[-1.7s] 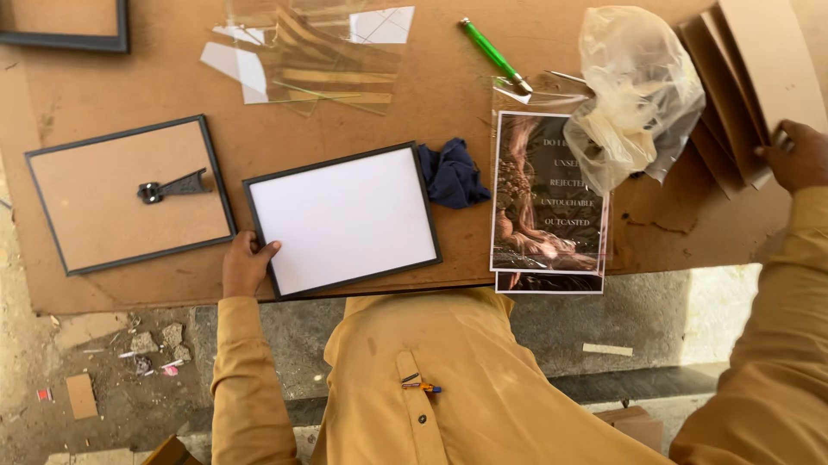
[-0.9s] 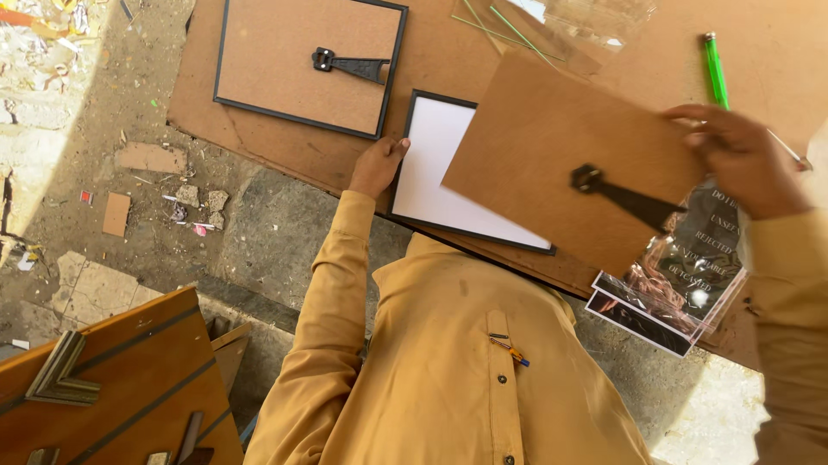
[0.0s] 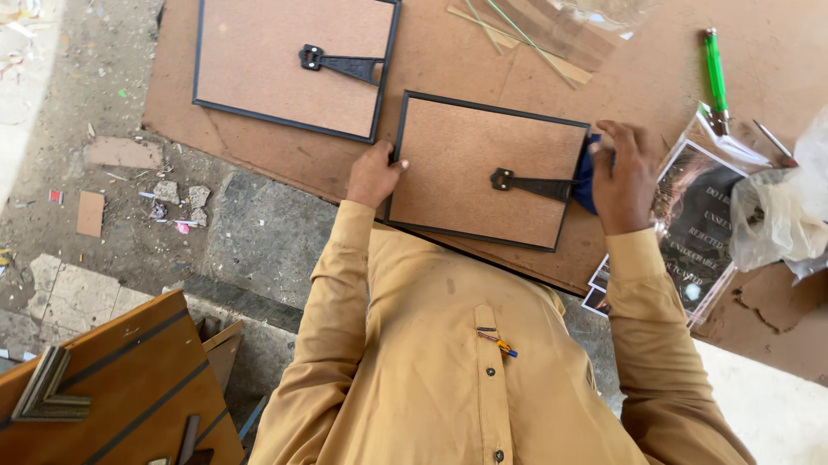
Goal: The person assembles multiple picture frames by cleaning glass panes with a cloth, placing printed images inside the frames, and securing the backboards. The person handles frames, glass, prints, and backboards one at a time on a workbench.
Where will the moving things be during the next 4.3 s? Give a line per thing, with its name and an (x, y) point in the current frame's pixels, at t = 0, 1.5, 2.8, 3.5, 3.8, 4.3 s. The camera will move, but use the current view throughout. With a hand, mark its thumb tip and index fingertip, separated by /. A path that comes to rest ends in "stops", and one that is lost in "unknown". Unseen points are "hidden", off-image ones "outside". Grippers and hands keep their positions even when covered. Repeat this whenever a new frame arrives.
black picture frame: (486, 171) (315, 79) (286, 50) stops
brown backboard with black stand: (486, 171) (318, 80) (286, 50) stops
black picture frame: hidden hidden outside (489, 154) stops
dark blue cloth: (586, 174) (655, 152) stops
left hand: (406, 163)/(389, 156) (223, 77)/(207, 68) outside (402, 163)/(402, 175) (446, 162)/(420, 148) (571, 116)/(547, 59)
right hand: (585, 155)/(596, 128) (402, 126)/(428, 122) (551, 196)/(551, 210) (685, 32)/(679, 42) outside outside

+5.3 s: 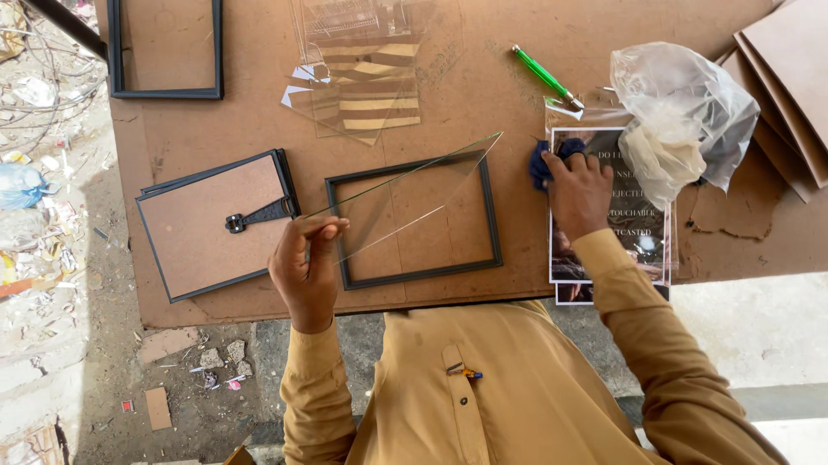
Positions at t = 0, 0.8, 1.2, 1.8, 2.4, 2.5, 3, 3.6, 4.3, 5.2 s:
clear glass pane: (408, 200) (417, 246) (448, 243) (407, 222) (449, 263) (452, 266) (477, 241) (420, 227) (423, 233) (383, 249)
dark blue cloth: (551, 161) (442, 242) (460, 224) (481, 201) (562, 236) (567, 242) (560, 208) (463, 212) (480, 205) (389, 205)
left hand: (330, 223)/(330, 225) (368, 237)/(378, 227) (424, 239)/(438, 214) (291, 220)/(325, 207) (445, 280)/(443, 217) (454, 254)/(465, 216) (406, 240)/(419, 194) (301, 249)/(267, 218) (350, 239)/(367, 216) (295, 265)/(309, 204)
right hand: (549, 181)/(554, 157) (438, 247)/(437, 226) (447, 254)/(454, 244) (488, 196)/(489, 171) (470, 260)/(472, 247) (469, 269)/(470, 254) (543, 211)/(545, 206) (453, 213)/(460, 208) (474, 202)/(481, 195) (377, 232)/(369, 186)

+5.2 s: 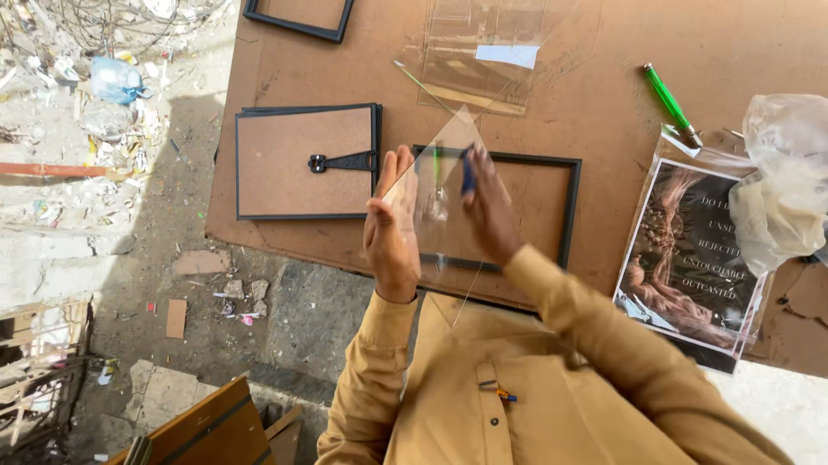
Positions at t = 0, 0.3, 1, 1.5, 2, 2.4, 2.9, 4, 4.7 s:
clear glass pane: (446, 217) (448, 222) (467, 202) (496, 203) (466, 200) (483, 233) (530, 224) (500, 214) (474, 209)
dark blue cloth: (467, 174) (461, 166) (450, 169) (504, 201) (537, 183) (542, 237) (617, 217) (512, 216) (547, 206)
left hand: (367, 203)/(389, 154) (359, 213)/(386, 162) (420, 213)/(424, 166) (422, 199)/(440, 175) (351, 200)/(377, 187) (523, 236)/(506, 185) (471, 205)/(498, 182) (461, 205)/(479, 183) (364, 200)/(353, 167)
right hand: (446, 198)/(450, 152) (443, 209)/(448, 161) (450, 217)/(459, 169) (509, 207)/(522, 197) (533, 181)/(536, 172) (543, 238)/(547, 229) (612, 219)/(619, 209) (524, 213)/(529, 207) (549, 209)/(559, 202)

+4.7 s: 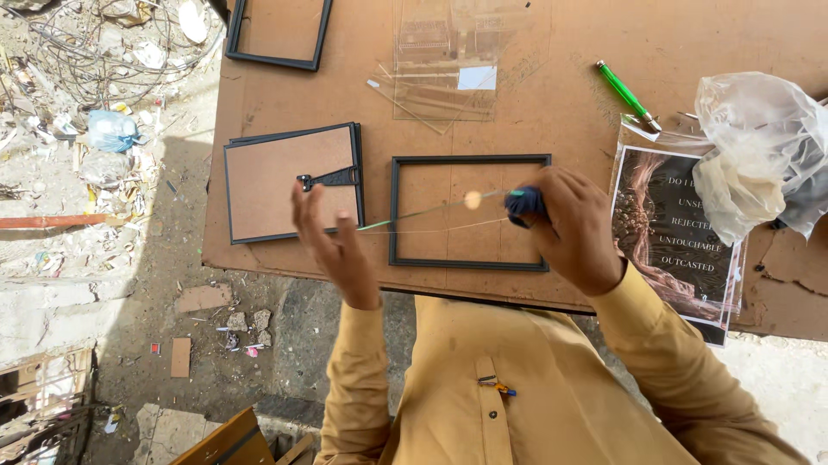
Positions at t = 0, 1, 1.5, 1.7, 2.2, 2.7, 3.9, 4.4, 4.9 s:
black picture frame: (470, 212) (470, 212) (491, 211) (498, 215) (499, 209) (488, 207) stops
clear glass pane: (453, 213) (484, 194) (513, 203) (501, 212) (500, 206) (485, 210) stops
dark blue cloth: (524, 205) (526, 193) (589, 242) (575, 252) (569, 252) (584, 221) (578, 185) stops
pink and black print with white back: (705, 332) (705, 332) (705, 332) (705, 332) (705, 332) (705, 332) (682, 360) (691, 408) outside
left hand: (344, 210)/(333, 180) (416, 147)/(437, 126) (404, 212)/(400, 204) (412, 215)/(408, 208) (423, 215)/(411, 210) (413, 217)/(404, 208) (646, 336)/(692, 309) (651, 329)/(684, 312) (565, 258)/(566, 254)
right hand: (522, 207)/(529, 199) (544, 198)/(551, 182) (582, 220)/(580, 223) (568, 230)/(565, 234) (560, 226)/(558, 232) (573, 215)/(597, 198) (667, 362)/(663, 354) outside outside

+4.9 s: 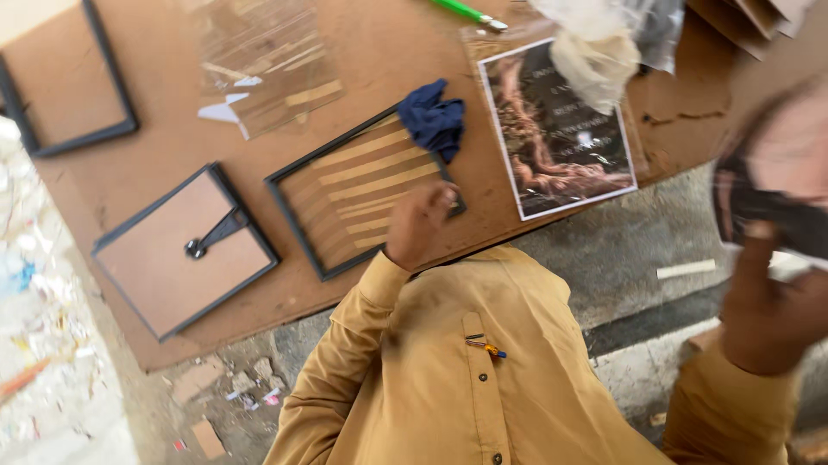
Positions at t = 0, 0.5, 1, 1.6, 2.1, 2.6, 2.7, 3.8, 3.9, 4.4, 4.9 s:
dark blue cloth: (432, 119) (432, 119) (447, 75) (454, 94) stops
pink and black print with white back: (779, 174) (347, 219) (359, 208) (372, 182) (379, 177) (383, 178) (383, 177) (363, 198) stops
brown backboard with black stand: hidden hidden hidden hidden hidden hidden hidden outside outside outside (453, 210)
left hand: (449, 199)/(450, 194) (192, 259)/(253, 219) (297, 246)/(282, 237) (306, 217)/(283, 213) (316, 211)/(296, 220) (327, 211)/(279, 206) (344, 209)/(288, 191) (420, 244)/(398, 212) (408, 245)/(389, 221) (363, 235)/(359, 224) (346, 232)/(359, 211)
right hand: (765, 218)/(787, 212) (422, 219)/(410, 219) (434, 161)/(414, 126) (428, 176)/(424, 141) (432, 166)/(428, 131) (431, 162)/(433, 126) (429, 163)/(434, 125) (771, 19)/(811, 23) (763, 11)/(783, 35) outside (514, 85)/(504, 33)

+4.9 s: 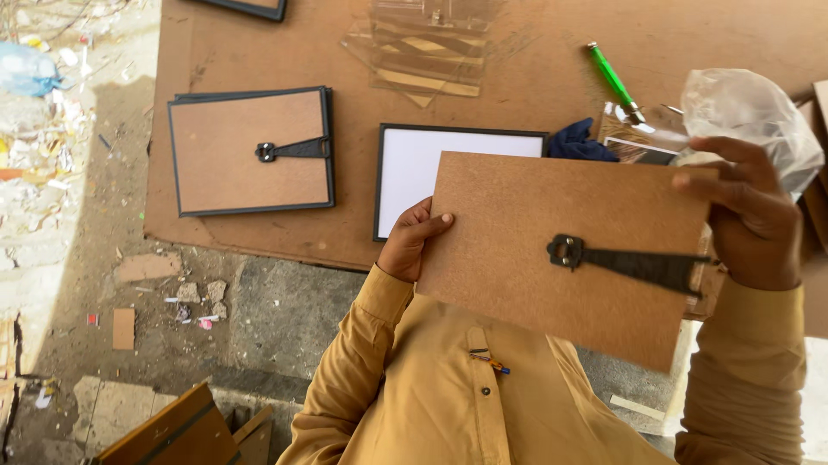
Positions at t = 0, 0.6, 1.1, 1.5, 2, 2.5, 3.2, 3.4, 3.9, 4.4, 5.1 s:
black picture frame: (459, 181) (474, 174) (473, 177) (465, 178) (369, 167) (267, 149) (259, 150) stops
brown backboard with black stand: (563, 252) (478, 182) (473, 179) (465, 178) (369, 167) (268, 149) (259, 150) stops
black picture frame: hidden hidden hidden hidden hidden hidden outside outside (429, 53) (454, 182) (459, 187)
clear glass pane: (427, 49) (427, 49) (427, 49) (427, 49) (427, 49) (427, 49) (427, 49) (427, 49) (427, 49) (427, 49) (435, 8)
left hand: (445, 212)/(461, 199) (394, 170)/(377, 172) (389, 176)/(379, 176) (384, 177)/(374, 177) (268, 180)/(261, 179) (193, 163)/(187, 166) (274, 4)/(285, 29) outside/(265, 6) (336, 145)/(343, 151) (388, 188)/(370, 209) (433, 101)/(402, 82)
right hand: (707, 184)/(739, 138) (551, 180)/(565, 147) (541, 180)/(561, 151) (533, 200)/(553, 190) (445, 196)/(456, 199) (326, 156)/(345, 153) (486, 220)/(489, 228) (516, 227)/(517, 235) (601, 196)/(594, 201) (580, 81)/(576, 85) outside

